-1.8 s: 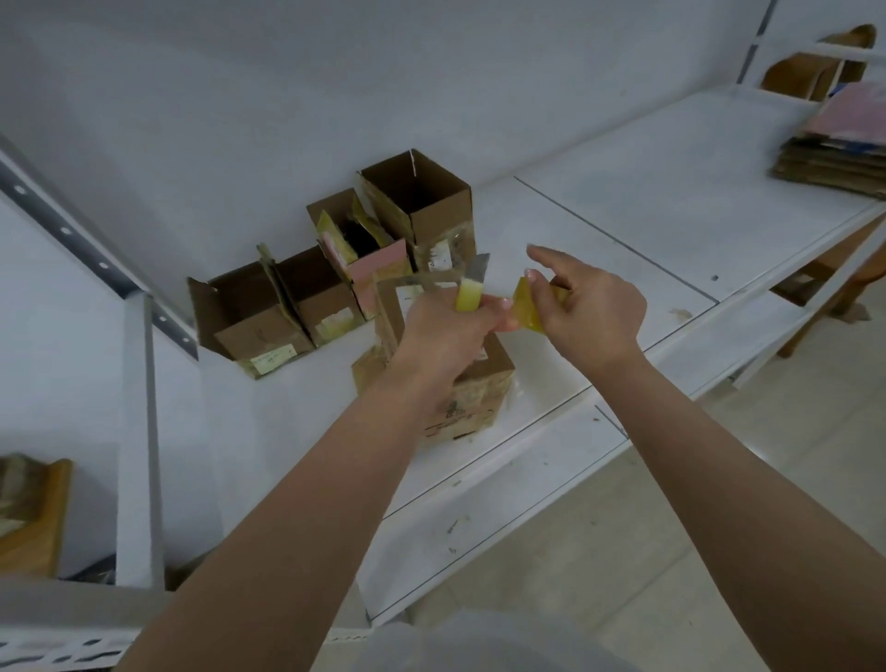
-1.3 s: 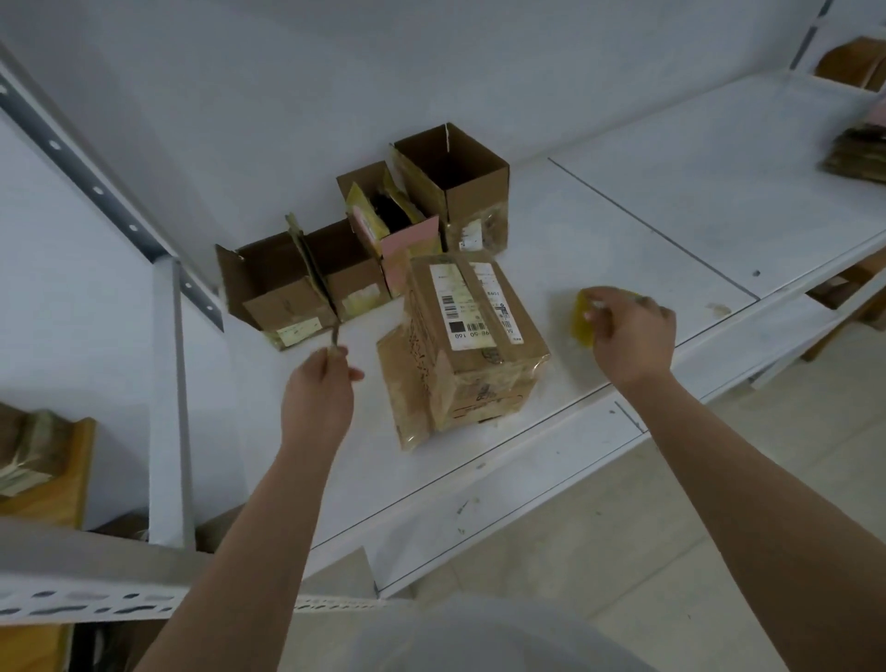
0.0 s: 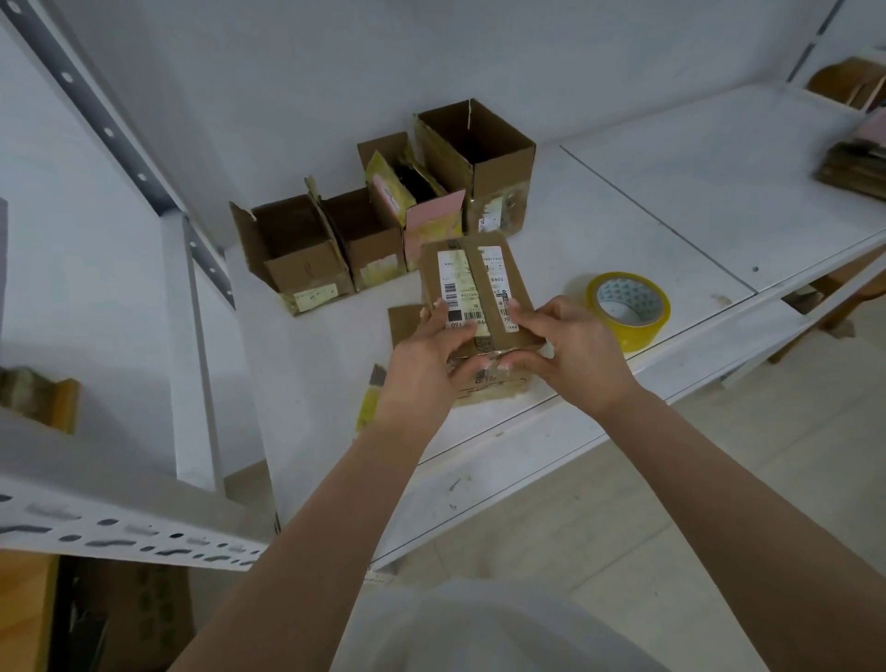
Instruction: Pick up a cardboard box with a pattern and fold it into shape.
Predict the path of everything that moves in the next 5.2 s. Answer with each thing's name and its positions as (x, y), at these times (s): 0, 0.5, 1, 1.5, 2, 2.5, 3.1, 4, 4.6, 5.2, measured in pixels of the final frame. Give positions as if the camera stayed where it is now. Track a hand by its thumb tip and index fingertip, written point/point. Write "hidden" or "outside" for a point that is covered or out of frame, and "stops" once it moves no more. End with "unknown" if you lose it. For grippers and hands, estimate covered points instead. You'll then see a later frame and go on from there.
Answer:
brown printed cardboard box with shipping labels: (472, 316) (470, 328) (477, 339) (483, 337) (505, 336) (491, 327) (497, 347) (508, 401) (501, 329) (519, 340)
left hand: (479, 360)/(470, 320) (438, 343)/(454, 317) (463, 278)/(474, 276) (458, 272)/(460, 270) (471, 269)/(470, 271) (456, 253)/(458, 257) (487, 277)/(486, 287) (484, 335)/(462, 336) (539, 344)/(472, 214) (454, 336)/(540, 295)
right hand: (503, 362)/(511, 306) (495, 350)/(515, 296) (505, 290)/(519, 273) (510, 292)/(525, 256) (547, 269)/(556, 313) (531, 253)/(513, 248) (509, 277)/(497, 274) (533, 292)/(517, 332) (574, 274)/(560, 316) (535, 311)/(535, 299)

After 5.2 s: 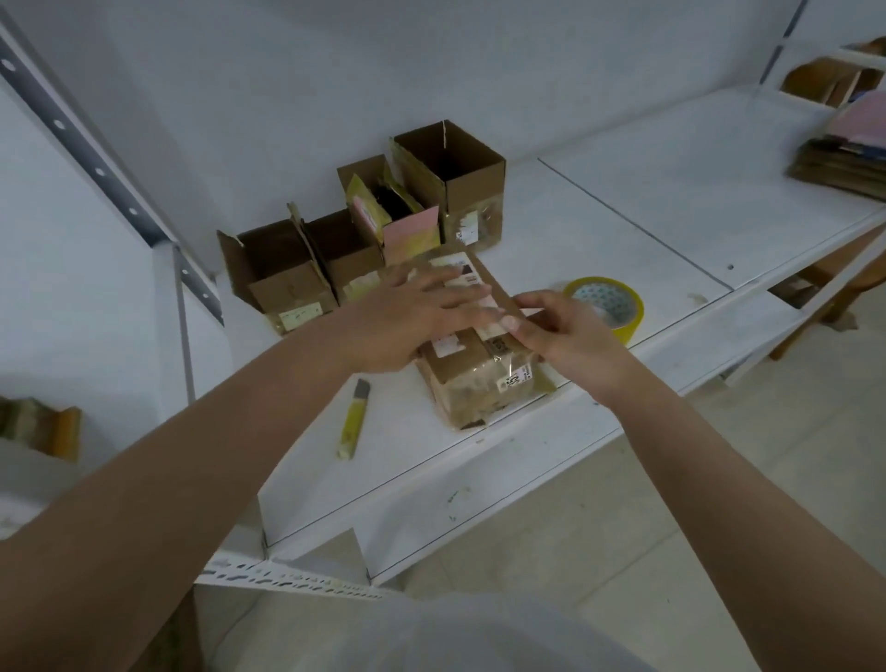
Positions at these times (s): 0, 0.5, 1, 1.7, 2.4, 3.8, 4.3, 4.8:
brown printed cardboard box with shipping labels: (473, 346) (446, 337) stops
left hand: (428, 347)/(506, 303) (455, 366)/(453, 334) (437, 397)/(444, 344) (415, 400)/(425, 343) (436, 386)/(434, 358) (447, 379)/(446, 344) (441, 375)/(446, 349) (428, 384)/(430, 346)
right hand: (502, 319)/(504, 307) (478, 355)/(468, 331) (478, 391)/(475, 335) (474, 385)/(472, 330) (485, 378)/(507, 333) (494, 367)/(523, 372) (466, 369)/(464, 334) (492, 368)/(480, 327)

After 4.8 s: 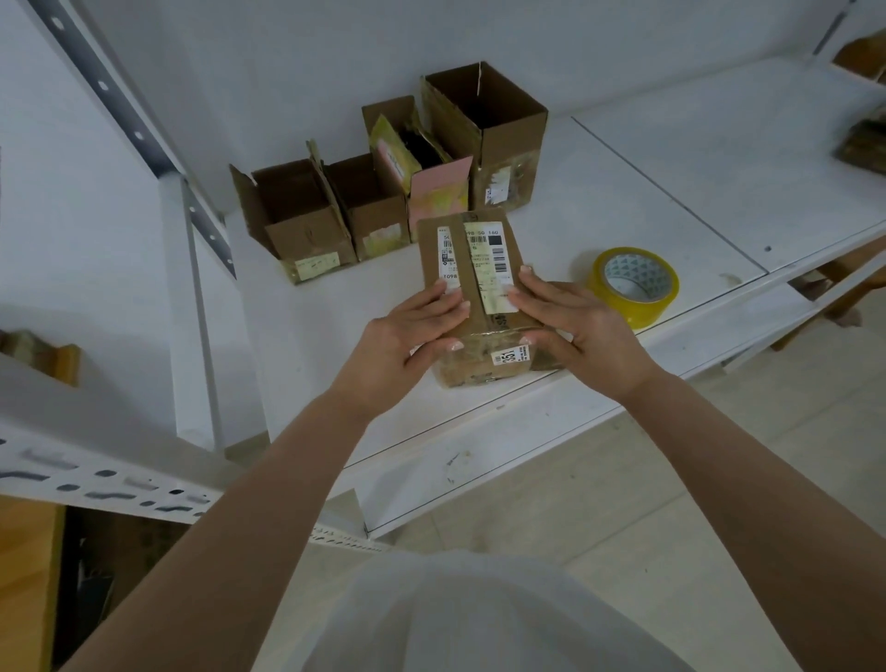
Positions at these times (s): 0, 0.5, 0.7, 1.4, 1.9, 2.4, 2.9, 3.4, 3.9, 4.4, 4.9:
brown printed cardboard box with shipping labels: (479, 298) (478, 296) (475, 297) (497, 261) (488, 288) (497, 289) (506, 290) (586, 151) (687, 109) (626, 175) (578, 149)
left hand: (456, 345)/(460, 305) (467, 332)/(465, 298) (506, 280)/(469, 241) (444, 251)/(422, 211) (401, 225)/(417, 231) (406, 288)/(456, 289) (468, 318)/(456, 270) (555, 188)/(534, 124) (690, 116)/(665, 86) (644, 169)/(628, 143) (493, 152)/(500, 125)
right hand: (523, 333)/(514, 289) (538, 311)/(537, 270) (571, 310)/(558, 286) (527, 307)/(522, 311) (552, 290)/(552, 272) (556, 274)/(536, 285) (522, 361)/(545, 270) (612, 223)/(654, 133) (760, 112)/(805, 36) (686, 182)/(674, 177) (633, 143)/(623, 141)

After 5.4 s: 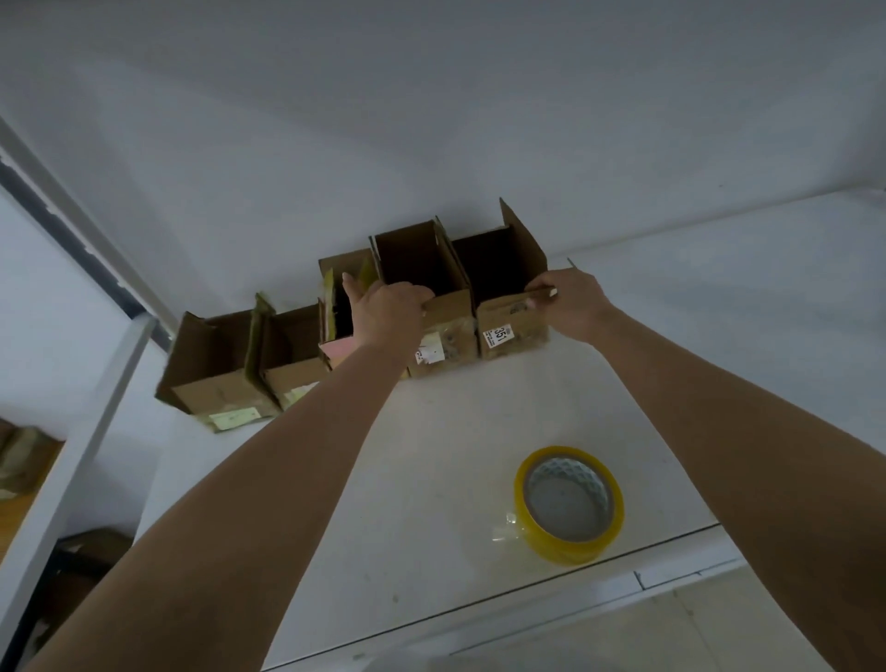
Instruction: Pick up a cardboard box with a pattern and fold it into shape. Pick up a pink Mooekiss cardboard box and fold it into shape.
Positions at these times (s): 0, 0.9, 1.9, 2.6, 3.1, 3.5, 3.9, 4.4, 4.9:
pink Mooekiss cardboard box: outside outside outside outside outside outside (863, 289) (556, 358) (386, 432)
left hand: (405, 302)/(428, 293) (589, 335)/(591, 301) outside outside outside outside (813, 244)/(810, 265) (423, 307)/(487, 331) (252, 388)/(297, 364)
right hand: (531, 300)/(526, 289) (664, 358)/(671, 292) outside outside outside outside outside (690, 294)/(620, 311) (480, 341)/(411, 375)

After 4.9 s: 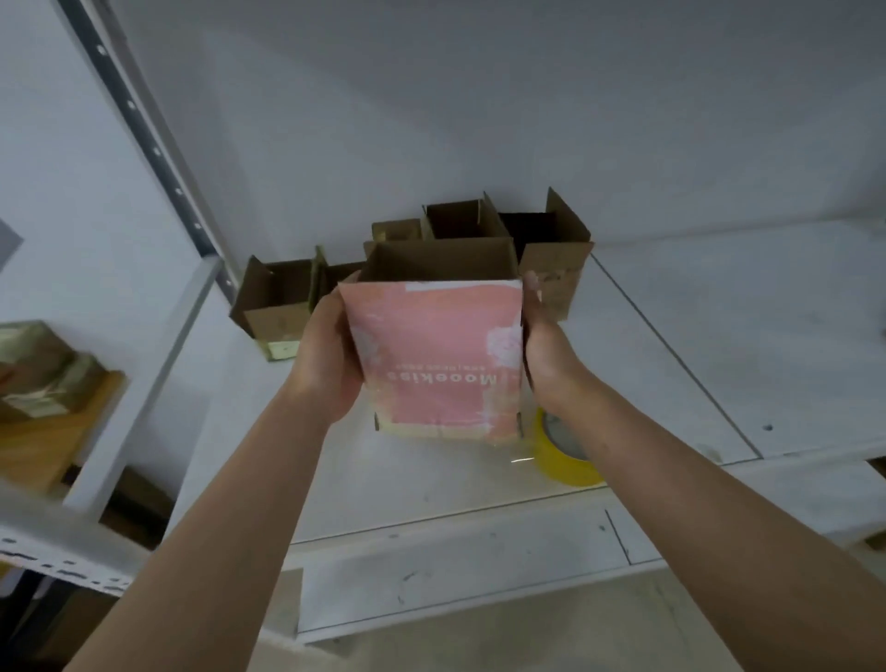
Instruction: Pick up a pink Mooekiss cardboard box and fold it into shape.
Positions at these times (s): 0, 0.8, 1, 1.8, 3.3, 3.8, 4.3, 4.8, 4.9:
yellow tape roll: (568, 448) (568, 448) (568, 448) (568, 448) (409, 355) (426, 365) (397, 364) stops
pink Mooekiss cardboard box: (440, 346) (420, 424) (407, 435) (422, 441) (358, 444) (358, 444) (362, 436) (381, 444) (380, 443)
left hand: (343, 291)/(381, 275) (366, 391)/(371, 344) (357, 397)/(363, 363) (421, 363)/(432, 311) (395, 319)/(429, 300) (339, 300)/(364, 280) (321, 340)/(350, 331) (346, 376)/(369, 384) (354, 377)/(378, 394)
right hand: (527, 275)/(469, 297) (473, 398)/(480, 364) (472, 382)/(466, 390) (473, 403)/(469, 389) (387, 409)/(425, 391) (411, 307)/(430, 330) (346, 297)/(419, 334) (359, 293)/(396, 339) (364, 291)/(402, 338)

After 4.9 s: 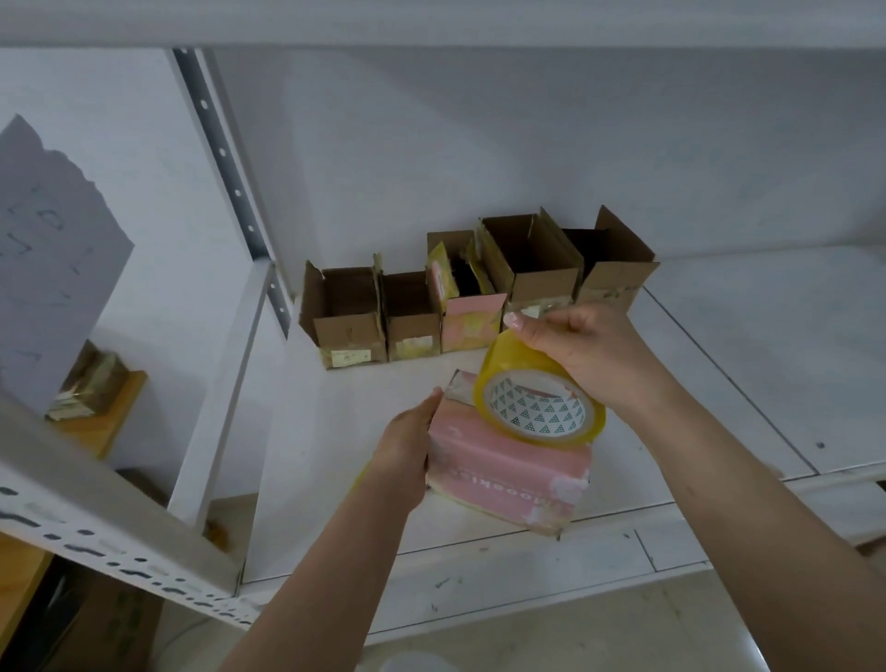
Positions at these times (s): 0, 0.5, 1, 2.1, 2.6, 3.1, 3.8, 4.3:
yellow tape roll: (540, 391) (540, 389) (546, 382) (655, 505) (638, 495) (624, 485) stops
yellow utility knife: (364, 479) (364, 479) (364, 479) (364, 479) (364, 479) (364, 479) (359, 421) (589, 365)
left hand: (443, 391)/(463, 407) (426, 397)/(441, 392) (485, 364)/(518, 363) (507, 375)/(514, 362) (583, 420)/(581, 372) (505, 348)/(510, 315) (358, 435)/(358, 438) (598, 358)/(587, 409)
right hand: (502, 312)/(522, 357) (502, 312)/(528, 359) (569, 320)/(543, 370) (599, 435)/(633, 478) (586, 429)/(626, 472) (586, 417)/(611, 461) (584, 416)/(605, 458) (616, 445)/(610, 455)

